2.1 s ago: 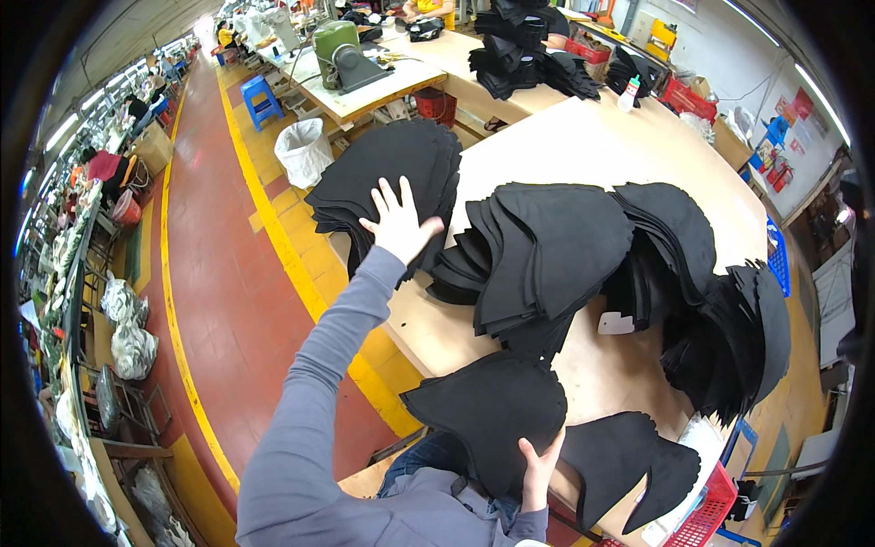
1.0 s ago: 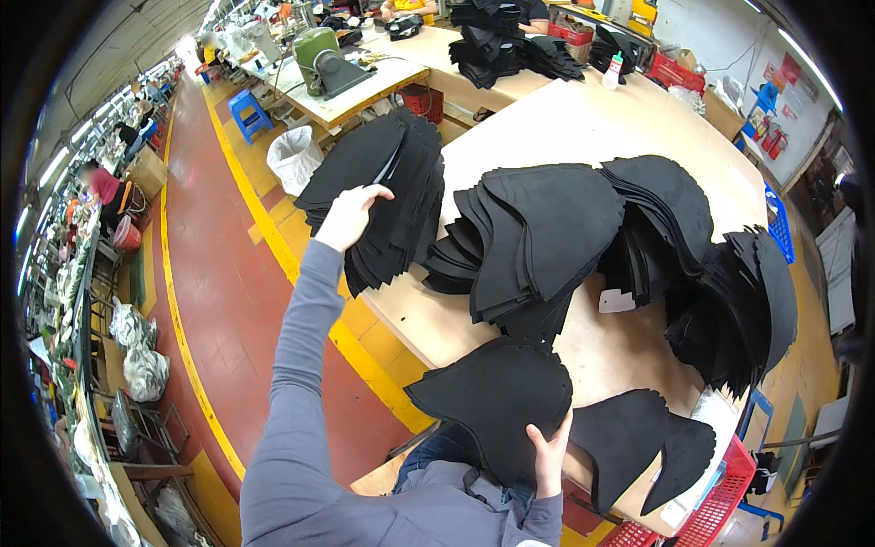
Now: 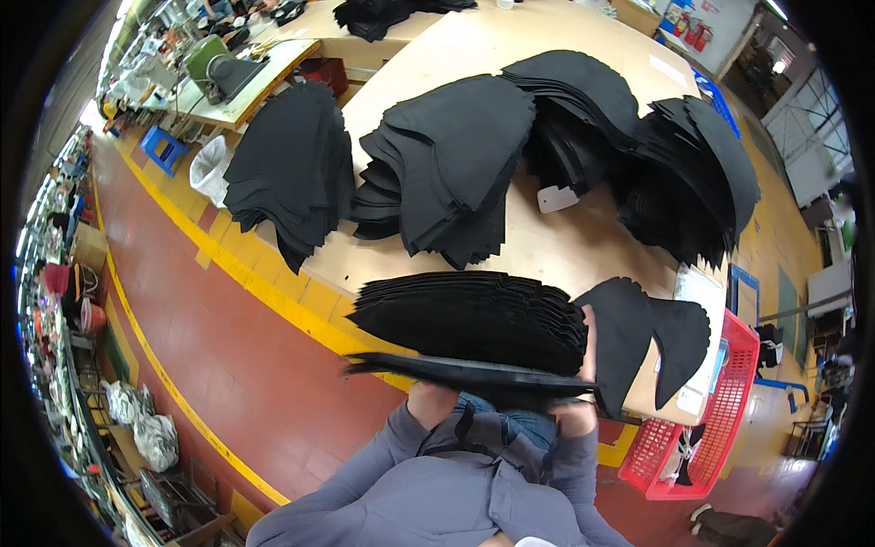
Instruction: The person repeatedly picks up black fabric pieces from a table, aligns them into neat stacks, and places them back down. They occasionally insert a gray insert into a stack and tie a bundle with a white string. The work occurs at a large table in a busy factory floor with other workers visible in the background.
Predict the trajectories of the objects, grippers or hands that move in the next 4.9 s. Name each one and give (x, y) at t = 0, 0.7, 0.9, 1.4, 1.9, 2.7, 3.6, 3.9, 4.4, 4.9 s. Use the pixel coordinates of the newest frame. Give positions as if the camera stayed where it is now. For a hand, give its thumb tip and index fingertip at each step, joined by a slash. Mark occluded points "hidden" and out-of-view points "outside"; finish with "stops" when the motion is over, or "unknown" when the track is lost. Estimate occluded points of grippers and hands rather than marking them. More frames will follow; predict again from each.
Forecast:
thick stack of black fabric pieces with gray inserts: (472, 332) (441, 303) (433, 296) (424, 294) (466, 278) (450, 291) (446, 292) (432, 286) (496, 349) (454, 306)
left hand: (426, 373)/(444, 345) (438, 313)/(417, 264) (444, 318)/(384, 241) (412, 313)/(379, 268) (381, 297)/(349, 249) (399, 315)/(379, 290) (402, 336)/(416, 291) (390, 325)/(387, 287) (449, 361)/(473, 349) (475, 327)/(510, 340)
right hand: (545, 385)/(565, 314) (510, 301)/(526, 259) (487, 316)/(546, 255) (445, 340)/(498, 287) (496, 322)/(529, 276) (476, 323)/(503, 279) (548, 318)/(537, 259) (583, 320)/(570, 290) (555, 325)/(526, 276) (537, 328)/(546, 298)

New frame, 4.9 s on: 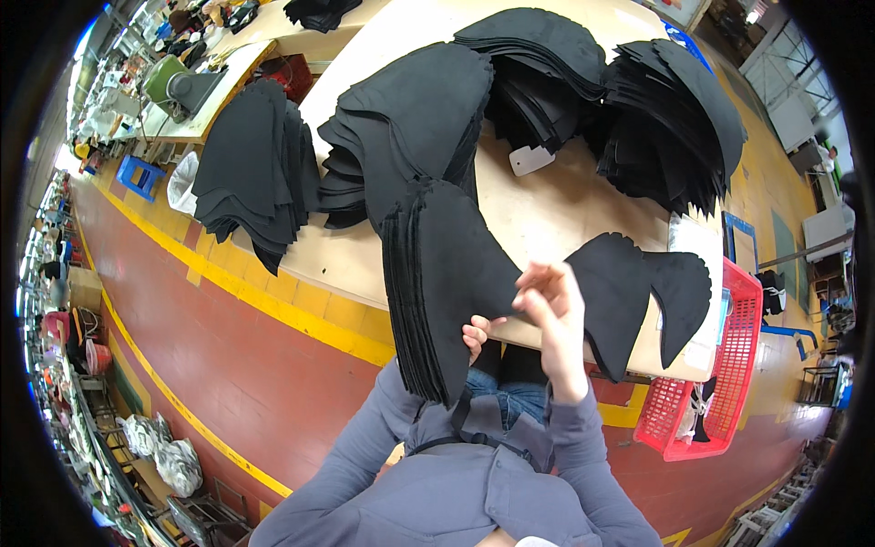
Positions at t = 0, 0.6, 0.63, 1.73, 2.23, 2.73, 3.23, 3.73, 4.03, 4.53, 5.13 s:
thick stack of black fabric pieces with gray inserts: (435, 284) (457, 309) (455, 309) (437, 291) (435, 286) (415, 284) (426, 284) (427, 283) (431, 284) (434, 283) (440, 282)
left hand: (460, 304)/(499, 313) (466, 341)/(491, 324) (465, 336)/(492, 320) (433, 307)/(446, 277) unknown
right hand: (522, 297)/(528, 264) (479, 378)/(502, 322) (479, 374)/(502, 319) (499, 324)/(490, 296) (441, 343)/(465, 287) (427, 346)/(428, 309) (429, 350)/(439, 332) (451, 336)/(454, 320) (451, 340)/(453, 309) (465, 330)/(452, 318) (447, 341)/(451, 312)

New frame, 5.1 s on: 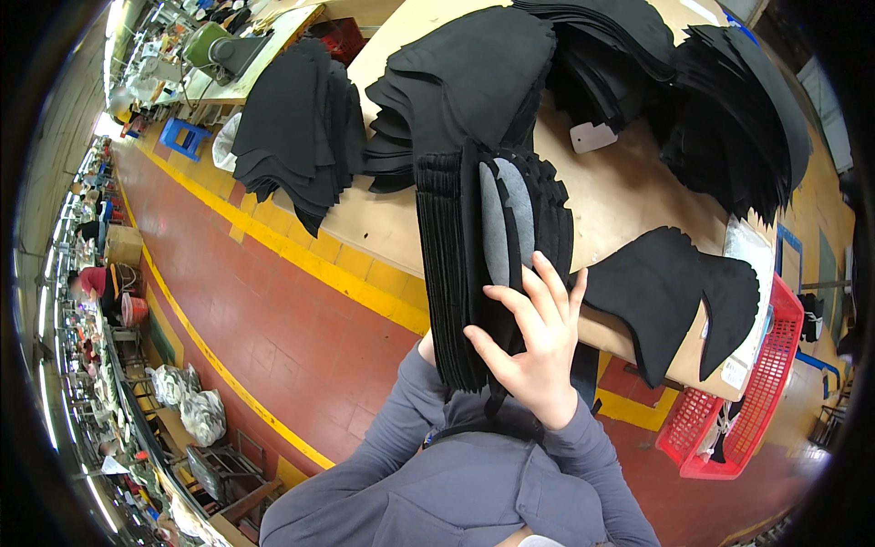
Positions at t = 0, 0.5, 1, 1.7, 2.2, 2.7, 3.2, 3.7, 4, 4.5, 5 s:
thick stack of black fabric pieces with gray inserts: (487, 260) (503, 260) (498, 258) (502, 259) (506, 258) stops
left hand: (478, 287)/(503, 257) (471, 286)/(503, 274) (469, 289)/(501, 265) (478, 284)/(507, 265) (468, 284)/(503, 273) (475, 281)/(507, 267) (468, 284)/(501, 277) (466, 275)/(505, 266) (468, 281)/(505, 273) (474, 272)/(505, 258) (468, 275)/(505, 267)
right hand: (487, 324)/(495, 294) (504, 319)/(511, 284) (484, 323)/(499, 294) (504, 313)/(504, 288) (486, 315)/(508, 273) (516, 308)/(508, 288) (490, 322)/(505, 288) (499, 317)/(502, 293) (488, 323)/(507, 288) (510, 319)/(519, 284) (483, 320)/(504, 283)

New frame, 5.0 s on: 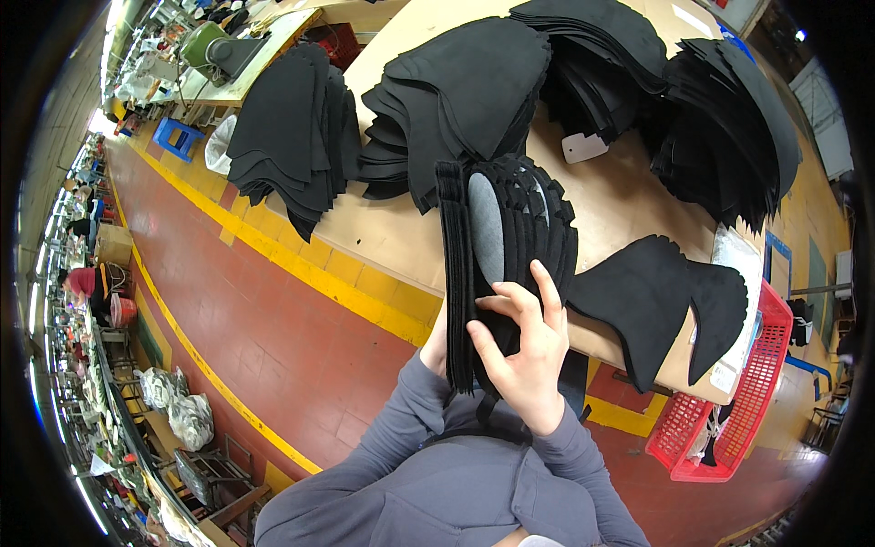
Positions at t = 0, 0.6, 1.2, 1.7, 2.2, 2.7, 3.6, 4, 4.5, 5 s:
thick stack of black fabric pieces with gray inserts: (503, 265) (502, 267) (512, 268) (513, 267) (521, 272) (549, 286) (555, 259) (561, 263) (555, 253) (570, 299)
black fabric piece: hidden hidden hidden hidden hidden hidden (312, 150) (296, 122) stops
left hand: (460, 282)/(496, 274) (459, 284)/(494, 276) (455, 274)/(503, 268) (457, 269)/(501, 263) (462, 273)/(519, 271) (491, 279)/(545, 282) (272, 171)/(278, 159) (272, 177)/(264, 175) (535, 253)/(547, 257) (558, 379)/(562, 350)
right hand: (475, 326)/(497, 289) (486, 328)/(496, 293) (479, 327)/(502, 292) (488, 327)/(504, 294) (506, 339)/(516, 318) (547, 358)/(569, 367) (591, 290)/(596, 273) (626, 322)/(635, 302) (567, 324)/(603, 299) (575, 376)/(643, 326)

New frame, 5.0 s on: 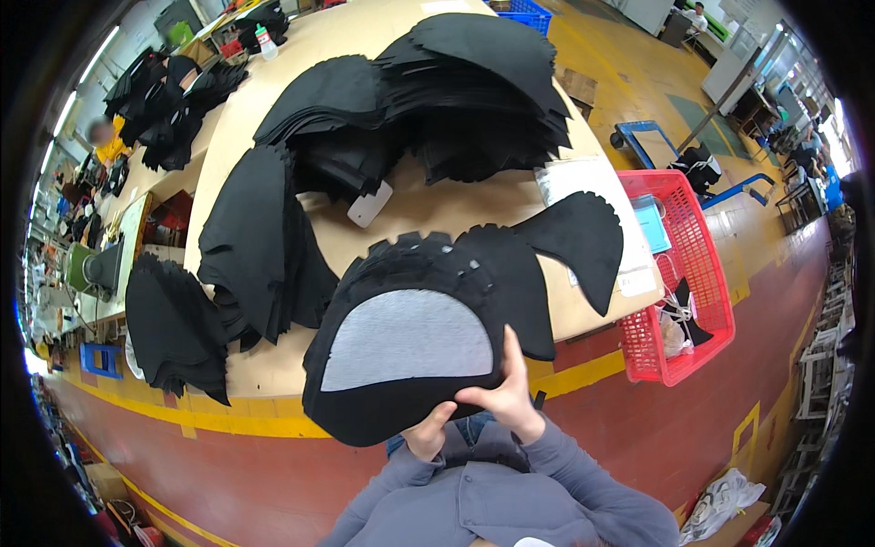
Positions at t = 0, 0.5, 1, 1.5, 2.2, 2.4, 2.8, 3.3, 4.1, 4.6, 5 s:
thick stack of black fabric pieces with gray inserts: (407, 342) (489, 288) (468, 296) (442, 349) (405, 363) (433, 313) (452, 329) stops
white string: hidden hidden hidden hidden hidden hidden (690, 306) (657, 298) (628, 302) (433, 335) (456, 346)
left hand: (444, 406)/(432, 382) (422, 303)/(421, 290) (439, 310)/(422, 269) (417, 394)/(366, 293) (389, 365)/(400, 330) (375, 371)/(394, 324) (427, 356)/(427, 338) (407, 397)/(426, 379) (487, 325)/(495, 263) (418, 365)/(396, 310) (379, 356)/(383, 348)
right hand: (451, 397)/(496, 315) (527, 310)/(558, 284) (502, 312)/(521, 278) (477, 377)/(504, 293) (451, 402)/(494, 294) (454, 377)/(509, 278) (651, 282)/(658, 275) (644, 306)/(644, 303) (511, 325)/(512, 312) (469, 335)/(466, 328) (541, 339)/(540, 340)

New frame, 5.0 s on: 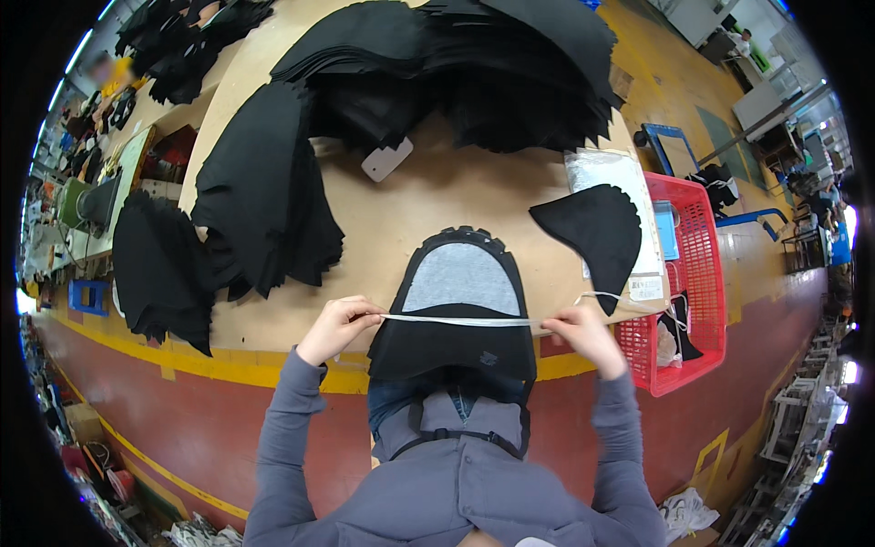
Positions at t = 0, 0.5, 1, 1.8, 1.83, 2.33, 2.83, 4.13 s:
thick stack of black fabric pieces with gray inserts: (458, 312) (452, 363) (449, 365) (462, 308) stops
white string: (458, 321) (451, 372) (449, 381) (553, 295) (558, 288) (406, 289) (395, 268) (398, 290)
left hand: (376, 321)/(382, 313) (381, 360)/(396, 363) (387, 361)/(399, 348) (339, 298)/(345, 276) (341, 293)/(347, 264) (383, 285)/(391, 282) (396, 296)/(403, 290) (402, 308)/(412, 305)
right hand: (545, 327)/(543, 327) (514, 362)/(501, 366) (499, 354)/(483, 350) (591, 255)/(601, 267) (596, 245)/(605, 265) (413, 324)/(415, 300) (397, 238)/(396, 240) (389, 264)/(394, 270)

